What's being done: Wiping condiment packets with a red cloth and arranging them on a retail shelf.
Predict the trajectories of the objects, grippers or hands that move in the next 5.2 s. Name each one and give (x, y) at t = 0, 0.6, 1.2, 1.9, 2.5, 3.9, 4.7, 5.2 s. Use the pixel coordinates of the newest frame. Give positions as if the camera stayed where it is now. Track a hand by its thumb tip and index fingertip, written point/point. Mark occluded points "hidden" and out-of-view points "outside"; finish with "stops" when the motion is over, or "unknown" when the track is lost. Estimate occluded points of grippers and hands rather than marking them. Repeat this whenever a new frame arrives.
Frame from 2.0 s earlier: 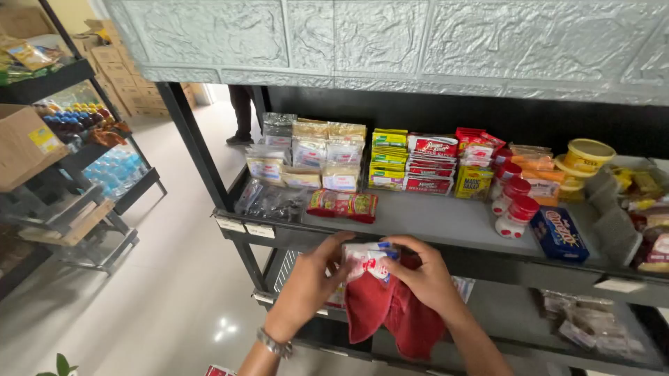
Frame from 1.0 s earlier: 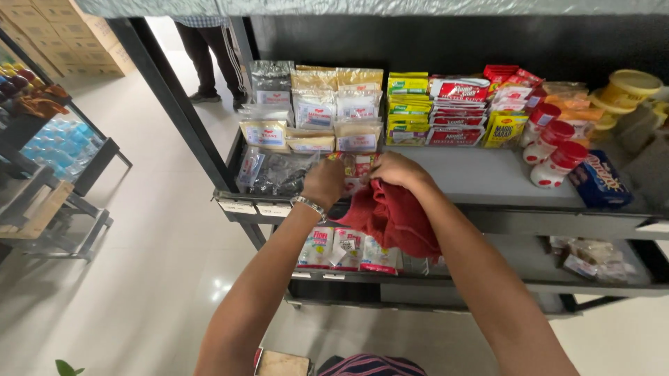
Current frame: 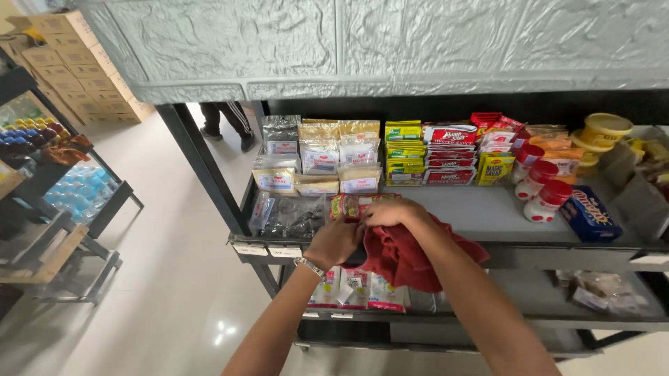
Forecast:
red cloth: (413, 256) (409, 305) outside outside outside outside outside outside
left hand: (367, 225)/(361, 232) (364, 279)/(360, 271) outside outside outside outside outside unknown
right hand: (368, 223)/(366, 221) (382, 256)/(369, 251) outside outside outside outside outside outside

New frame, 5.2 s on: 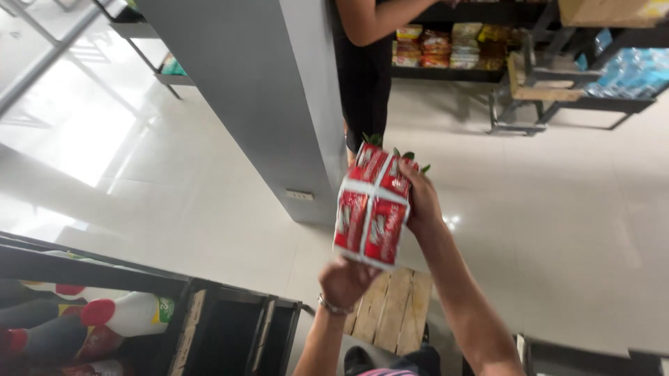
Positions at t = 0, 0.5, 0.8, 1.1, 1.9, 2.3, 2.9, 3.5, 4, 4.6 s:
red cloth: (419, 247) (393, 241) (406, 267) (434, 350) (424, 226) (423, 234) (426, 251) (412, 220) (411, 241) (446, 270)
strip of red oyster sauce sachets: (372, 209) (377, 200) (397, 204) (431, 200) (391, 325) (401, 214) (395, 215) (407, 334) (399, 345) (424, 238)
left hand: (350, 260)/(371, 237) (373, 255)/(359, 204) (393, 212)/(394, 199) (429, 209)/(450, 185) (373, 225)/(408, 209) (383, 222)/(418, 199) (396, 224)/(417, 208) (388, 213)/(417, 204) (389, 220)/(421, 209) (422, 223)/(446, 224)
right hand: (403, 163)/(392, 163) (424, 215)/(416, 205) (446, 244)/(430, 234) (450, 306)/(428, 297) (393, 267)/(401, 227) (421, 250)/(446, 192) (397, 268)/(425, 226) (400, 271)/(412, 233) (411, 289)/(424, 238) (492, 234)/(481, 214)

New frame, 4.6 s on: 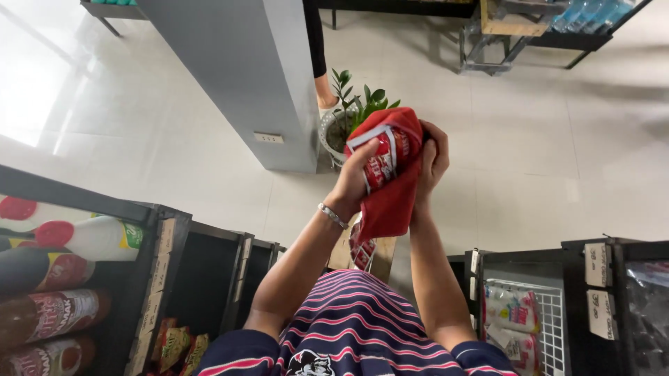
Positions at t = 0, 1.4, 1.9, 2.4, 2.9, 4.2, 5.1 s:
red cloth: (395, 183) (362, 139) (390, 99) (396, 96) (376, 89) (368, 84) (377, 82)
strip of red oyster sauce sachets: (376, 159) (327, 141) (350, 168) (338, 138) (339, 172) (362, 169) (360, 144)
left hand: (372, 141)/(395, 142) (315, 144)/(331, 147) (381, 177)/(362, 151) (343, 155)/(342, 124) (326, 176)/(323, 156) (351, 183)/(343, 163) (377, 145)/(373, 141)
right hand: (434, 143)/(425, 127) (385, 111)/(380, 105) (408, 157)/(381, 138) (402, 130)/(381, 127) (383, 112)/(353, 106) (381, 110)/(367, 105) (375, 107)/(363, 101)

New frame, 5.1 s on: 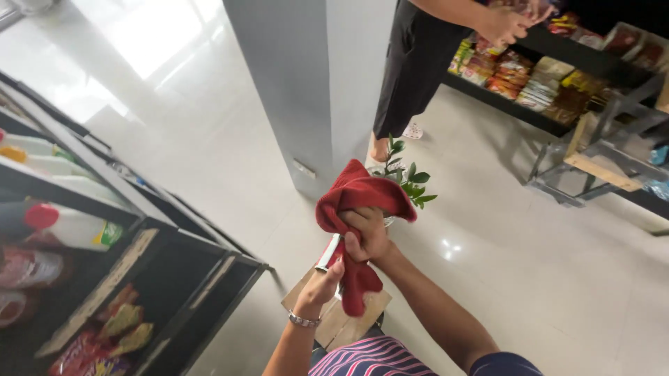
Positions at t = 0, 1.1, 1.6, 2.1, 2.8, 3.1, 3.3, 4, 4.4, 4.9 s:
red cloth: (361, 214) (370, 279) (409, 325) (410, 329) (539, 320) (490, 268) (429, 261) (446, 278) (452, 297) (463, 303)
strip of red oyster sauce sachets: (330, 253) (340, 255) (390, 286) (432, 238) (407, 255) (416, 265) (435, 223) (418, 237) (409, 241) (401, 264)
left hand: (339, 269)/(352, 251) (322, 243)/(365, 230) (376, 283)/(412, 272) (396, 223)/(441, 229) (402, 221)/(422, 222) (382, 234)/(439, 250) (376, 236)/(435, 239) (384, 245)/(436, 238) (376, 248)/(411, 244) (377, 253)/(403, 271)
right hand: (343, 240)/(338, 225) (357, 266)/(371, 248) (421, 284)/(429, 261) (461, 287)/(467, 275) (485, 295)/(497, 283) (436, 260)/(452, 242) (378, 285)/(389, 263) (438, 267)/(444, 247) (445, 278)/(451, 265) (416, 303)/(443, 277)

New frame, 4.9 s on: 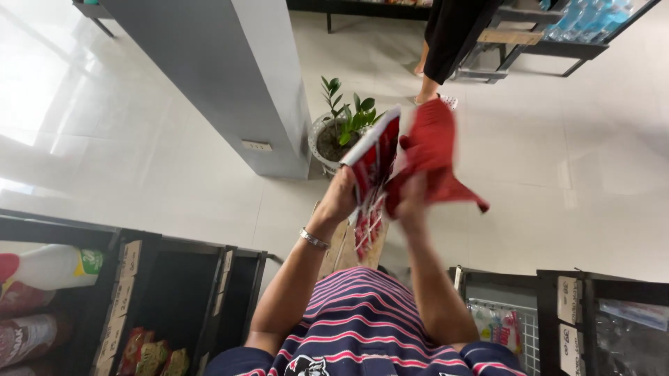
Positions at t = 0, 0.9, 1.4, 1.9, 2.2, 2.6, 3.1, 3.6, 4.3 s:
red cloth: (434, 157) (366, 183) (362, 188) (401, 200) (458, 184) (469, 182) (486, 160) (422, 181) (436, 122)
strip of red oyster sauce sachets: (373, 167) (359, 138) (343, 147) (365, 164) (407, 169) (431, 170) (424, 157) (419, 142) (395, 162)
left hand: (350, 166)/(378, 176) (330, 168)/(365, 169) (312, 164)/(354, 155) (353, 166)/(367, 151) (378, 172)/(400, 167) (427, 196)/(430, 180) (407, 166)/(434, 162) (421, 189)/(423, 155) (379, 177)/(401, 174)
right hand: (400, 177)/(410, 149) (355, 224)/(359, 220) (347, 226)/(338, 229) (394, 183)/(401, 171) (442, 172)/(446, 160) (460, 162)/(462, 156) (464, 187)/(459, 172) (429, 203)/(403, 181) (418, 148)/(412, 146)

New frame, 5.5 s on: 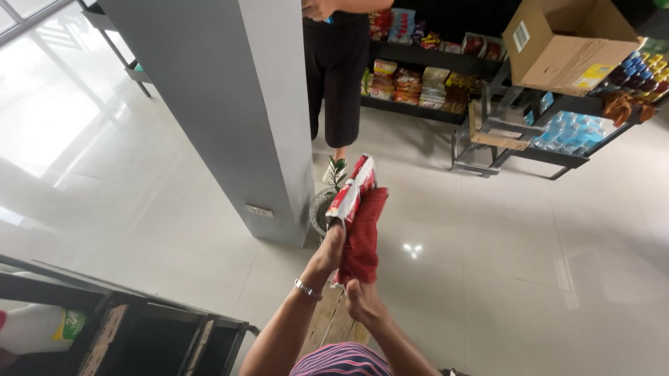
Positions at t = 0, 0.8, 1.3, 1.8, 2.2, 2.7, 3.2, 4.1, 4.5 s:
red cloth: (363, 238) (397, 207) (407, 196) (398, 192) (381, 223) (423, 241) (438, 240) (384, 231) (367, 243)
strip of red oyster sauce sachets: (351, 190) (347, 220) (346, 212) (341, 206) (337, 188) (362, 205) (381, 243) (344, 233) (359, 203)
left hand: (340, 238)/(358, 208) (326, 249)/(355, 225) (327, 225)/(364, 221) (327, 214)/(354, 187) (317, 200)/(358, 192) (332, 198)/(358, 187) (331, 234)/(373, 228) (324, 250)/(370, 230) (333, 231)/(365, 250)
right hand: (361, 280)/(356, 241) (382, 239)/(370, 217) (380, 229)/(375, 212) (368, 220)/(368, 200) (338, 274)/(352, 233) (407, 238)/(403, 232) (417, 236)/(415, 221) (362, 262)/(359, 242) (362, 293)/(354, 309)

